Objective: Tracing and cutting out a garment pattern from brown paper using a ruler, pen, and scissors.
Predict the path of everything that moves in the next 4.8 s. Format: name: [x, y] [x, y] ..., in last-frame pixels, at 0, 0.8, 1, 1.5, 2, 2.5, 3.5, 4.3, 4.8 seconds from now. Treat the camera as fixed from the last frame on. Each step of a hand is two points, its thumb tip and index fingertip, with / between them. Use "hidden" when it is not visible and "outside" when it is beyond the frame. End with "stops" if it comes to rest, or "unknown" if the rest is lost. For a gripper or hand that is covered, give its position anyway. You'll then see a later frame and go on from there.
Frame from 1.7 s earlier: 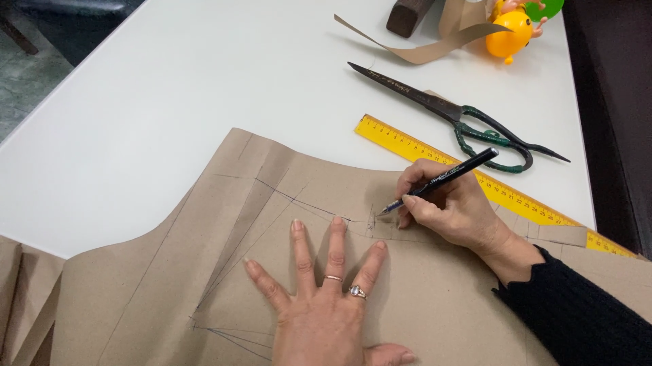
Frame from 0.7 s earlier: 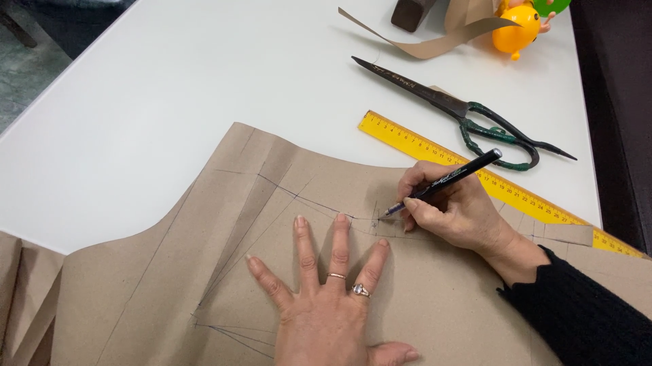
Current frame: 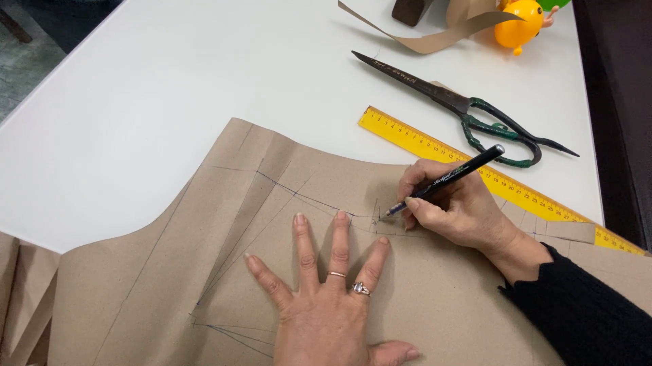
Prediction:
black pen: [443, 180] [444, 182] [443, 181] [444, 180] [443, 180] [465, 163] [449, 174] [457, 166] [474, 163]
left hand: [421, 351]/[384, 239] [420, 351]/[384, 240] [421, 351]/[385, 239] [420, 351]/[385, 239] [420, 351]/[385, 239] [421, 351]/[388, 239] [416, 335]/[387, 253] [411, 333]/[377, 250] [409, 329]/[366, 238]
right hand: [403, 201]/[404, 202] [404, 201]/[403, 202] [402, 201]/[404, 202] [404, 198]/[404, 200] [402, 200]/[403, 201] [420, 170]/[418, 171] [417, 165]/[404, 159] [428, 167]/[426, 158] [448, 166]/[444, 147]

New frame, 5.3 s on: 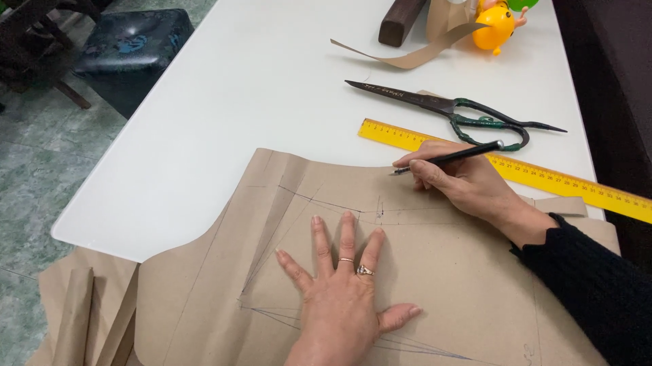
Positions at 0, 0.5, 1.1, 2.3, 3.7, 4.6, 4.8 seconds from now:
black pen: [448, 158] [410, 151] [380, 143] [325, 107] [369, 87] [470, 129] [511, 160]
left hand: [420, 309]/[376, 232] [402, 304]/[374, 236] [394, 277]/[378, 231] unknown
right hand: [411, 164]/[395, 166] [387, 169]/[384, 169] [365, 163]/[365, 167] [310, 112]/[302, 123] [353, 77]/[337, 77] [445, 132]/[426, 139] [482, 163]/[463, 168]

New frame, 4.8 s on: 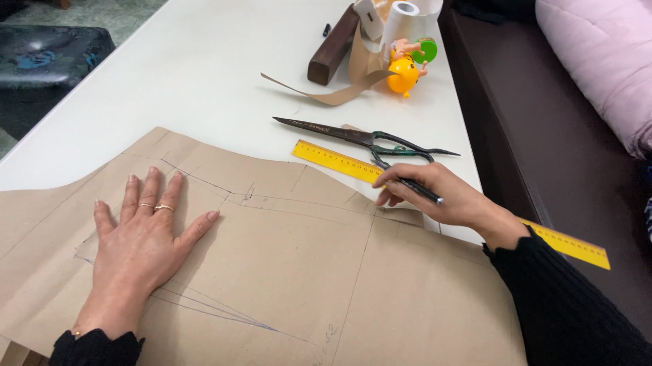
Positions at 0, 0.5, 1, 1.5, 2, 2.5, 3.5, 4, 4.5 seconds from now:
black pen: [410, 184] [434, 200] [387, 192] [240, 234] [243, 235] [243, 237] [385, 212] [375, 238] [365, 267]
left hand: [216, 215]/[178, 174] [217, 212]/[178, 174] [217, 213]/[179, 174] [205, 204]/[171, 174] [195, 203]/[167, 177] [180, 205]/[154, 175] [159, 225]/[143, 185] [158, 227]/[148, 184] [95, 221]/[51, 165]
right hand: [388, 187]/[374, 192] [412, 206]/[398, 209] [369, 205]/[352, 196] [224, 262]/[208, 226] [231, 261]/[212, 233] [230, 260]/[215, 241] [390, 247]/[370, 241] unknown

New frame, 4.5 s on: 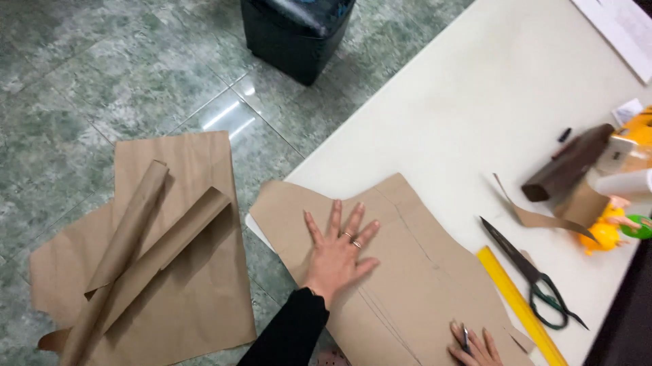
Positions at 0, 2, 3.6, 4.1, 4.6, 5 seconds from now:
black pen: [466, 341] hidden hidden hidden outside outside

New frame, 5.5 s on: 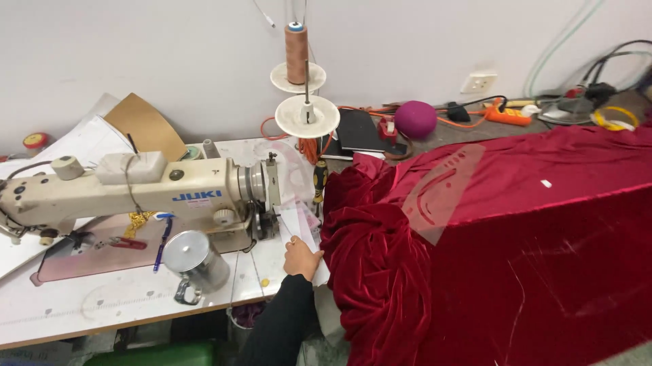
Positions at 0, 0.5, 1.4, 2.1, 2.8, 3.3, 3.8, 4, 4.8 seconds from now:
black pen: outside [475, 274] outside hidden hidden hidden hidden hidden hidden
clear pink French curve ruler: [296, 210] [302, 221] outside hidden hidden hidden hidden hidden hidden
left hand: [320, 254]/[295, 242] [297, 240]/[302, 246] outside unknown
right hand: [447, 349]/[435, 357] [456, 293]/[452, 304] outside unknown

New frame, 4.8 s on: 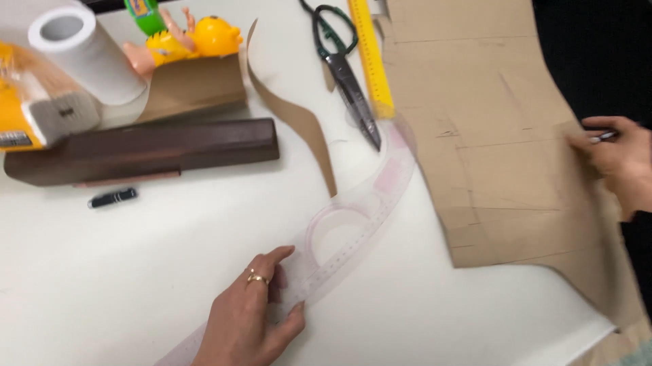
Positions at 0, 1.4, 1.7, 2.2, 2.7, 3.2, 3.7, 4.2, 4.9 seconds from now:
black pen: [605, 136] outside outside outside outside [448, 236] [436, 222] [442, 233] [418, 237]
brown paper pattern piece with drawn lines: [499, 137] outside outside [436, 361] [415, 352] outside stops
clear pink French curve ruler: [301, 272] outside outside [264, 357] outside outside [286, 271] [271, 276] [225, 296]
left hand: [298, 310]/[290, 250] outside outside outside/[251, 337] outside outside/[230, 336] [302, 299]/[294, 249] [301, 293]/[315, 276] [312, 285]/[321, 271]
right hand: [567, 134]/[584, 124] outside outside outside outside [454, 228]/[414, 213] [410, 220]/[412, 208] [421, 224]/[416, 220] [392, 226]/[385, 225]

